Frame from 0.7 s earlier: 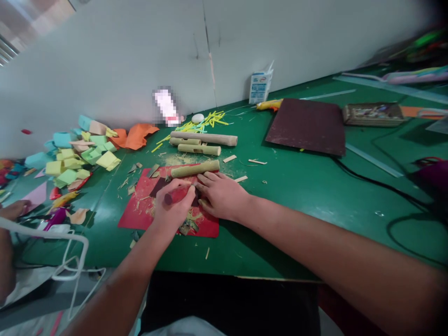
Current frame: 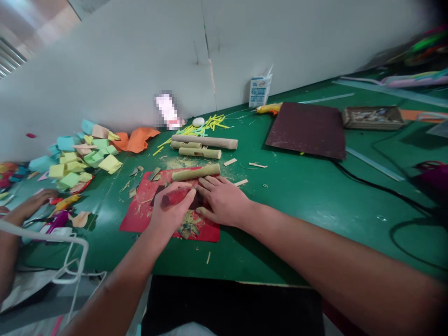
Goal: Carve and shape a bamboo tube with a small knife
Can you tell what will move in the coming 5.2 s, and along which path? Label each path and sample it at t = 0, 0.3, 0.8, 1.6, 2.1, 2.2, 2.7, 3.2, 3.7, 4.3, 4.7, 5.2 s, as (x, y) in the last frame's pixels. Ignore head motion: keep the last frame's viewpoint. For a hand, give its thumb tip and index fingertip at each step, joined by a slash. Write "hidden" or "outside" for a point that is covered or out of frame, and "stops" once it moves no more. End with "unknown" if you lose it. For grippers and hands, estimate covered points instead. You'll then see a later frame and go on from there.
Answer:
small red-handled knife: (175, 197) (150, 184) (145, 170) (160, 177) hidden hidden hidden (138, 158) stops
maroon sandpaper strip: (176, 196) (181, 197) (172, 186) (173, 183) (169, 177) (170, 162) (170, 145) (175, 150) (174, 145) (176, 136) (173, 134) (181, 141)
left hand: (192, 189)/(192, 188) (175, 174)/(174, 171) (158, 169)/(159, 157) (150, 173)/(161, 167) (174, 162)/(177, 162) (169, 155)/(170, 157) (164, 168)/(168, 156) (178, 181)/(171, 160) (175, 179)/(172, 166) (176, 169)/(173, 172) (177, 167)/(164, 167) (179, 164)/(176, 163)
right hand: (197, 209)/(196, 187) (197, 210)/(201, 194) (196, 186)/(197, 190) (189, 161)/(195, 175) (181, 143)/(184, 156) (190, 133)/(190, 144) (181, 176)/(177, 165) (184, 180)/(179, 162) (184, 177)/(180, 167) (184, 168)/(190, 168) (183, 165)/(196, 158) (185, 162)/(193, 150)

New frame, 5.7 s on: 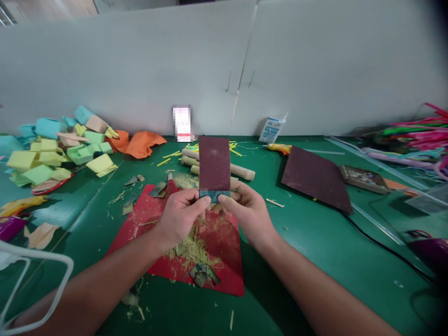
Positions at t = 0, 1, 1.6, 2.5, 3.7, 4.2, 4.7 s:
maroon sandpaper strip: (214, 167) (212, 170) (209, 169) (190, 173) (199, 180) (201, 185) (202, 185)
left hand: (210, 196)/(200, 212) (212, 195)/(208, 207) (215, 200)/(211, 211) (203, 193)/(185, 217) (202, 183)/(199, 208) (214, 201)/(209, 226) (213, 202)/(208, 225)
right hand: (219, 196)/(220, 192) (220, 195)/(220, 211) (219, 196)/(226, 211) (208, 205)/(221, 213) (214, 208)/(214, 217) (217, 214)/(215, 226) (218, 211)/(216, 225)

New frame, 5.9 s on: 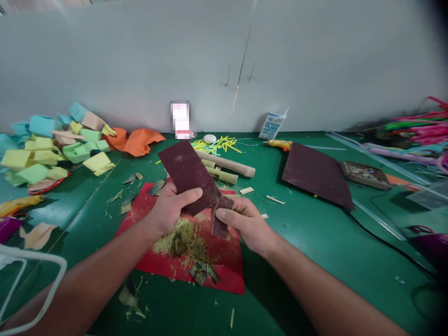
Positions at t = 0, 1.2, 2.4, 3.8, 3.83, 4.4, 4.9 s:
maroon sandpaper strip: (190, 175) (200, 154) stops
small sandpaper piece: (223, 216) (228, 189) (186, 192) (146, 215) (146, 215) (159, 180) (184, 194)
notched green bamboo tube: hidden (208, 201) (209, 206) (207, 208) (207, 208) (197, 212) (204, 209)
left hand: (204, 190)/(203, 187) (195, 154)/(187, 164) (179, 191)/(183, 192) (154, 201)/(157, 197) (152, 199)/(156, 195) (154, 177)/(152, 175) (178, 195)/(180, 196)
right hand: (214, 212)/(216, 226) (224, 185)/(226, 201) (218, 215)/(215, 207) (214, 217)/(213, 211) (213, 217)/(212, 211) (206, 220)/(201, 211) (212, 216)/(211, 212)

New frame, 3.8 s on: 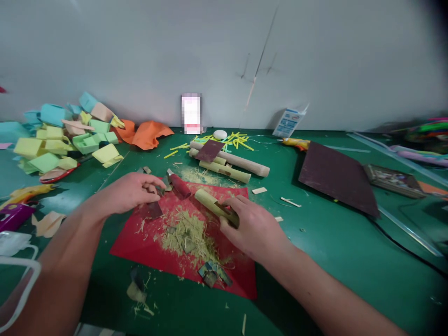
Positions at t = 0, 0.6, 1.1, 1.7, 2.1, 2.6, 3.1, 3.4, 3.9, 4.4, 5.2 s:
small sandpaper piece: (155, 210) (169, 176) (195, 192) (200, 196) (200, 194) (199, 192) (206, 200) (210, 204) (208, 202) (200, 194) (208, 201)
notched green bamboo tube: (218, 207) (207, 210) (215, 207) (215, 211) (214, 209) (212, 208) (213, 210) (214, 214) (212, 212) (211, 208) (213, 211)
left hand: (161, 195)/(165, 190) (163, 172)/(162, 169) (188, 193)/(191, 193) (198, 202)/(206, 196) (201, 199)/(207, 199) (201, 200)/(205, 202) (202, 201)/(207, 205) (202, 202)/(208, 203) (202, 202)/(207, 204) (203, 202)/(206, 206) (205, 205)/(208, 207)
right hand: (225, 217)/(223, 211) (217, 220)/(212, 210) (223, 216)/(221, 211) (219, 220)/(221, 216) (219, 220)/(220, 216) (218, 221)/(218, 217) (219, 222)/(218, 216) (218, 222)/(218, 216) (218, 222)/(218, 217) stops

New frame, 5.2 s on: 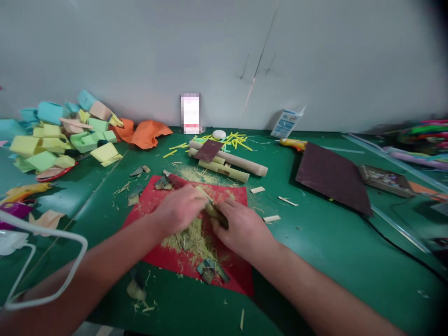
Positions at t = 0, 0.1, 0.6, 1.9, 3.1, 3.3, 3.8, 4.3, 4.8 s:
left hand: (205, 204)/(208, 206) (204, 204)/(207, 206) (199, 196)/(204, 196) (203, 200)/(210, 197) (203, 197)/(207, 196) (204, 196)/(207, 195) (207, 202)/(212, 201) (206, 201)/(212, 201) (204, 199)/(209, 199)
right hand: (218, 219)/(219, 218) (218, 219)/(219, 218) (215, 224)/(220, 217) (218, 218)/(229, 220) stops

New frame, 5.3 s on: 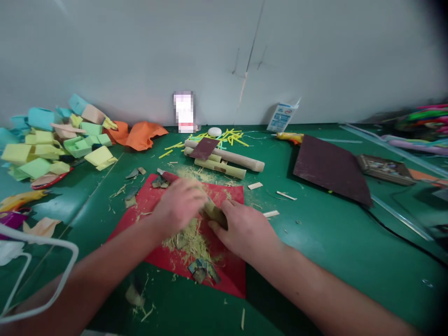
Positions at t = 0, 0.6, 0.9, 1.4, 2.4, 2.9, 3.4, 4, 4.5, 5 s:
small sandpaper piece: hidden hidden hidden (188, 185) (193, 190) (203, 199) (196, 187) (195, 186) (192, 185) hidden
left hand: (204, 204)/(209, 204) (202, 202)/(208, 201) (199, 197)/(205, 194) (185, 180)/(189, 184) (192, 193)/(197, 189) (202, 204)/(207, 203) (201, 202)/(206, 202) (200, 202)/(205, 201) (198, 197)/(202, 197) (200, 201)/(204, 201)

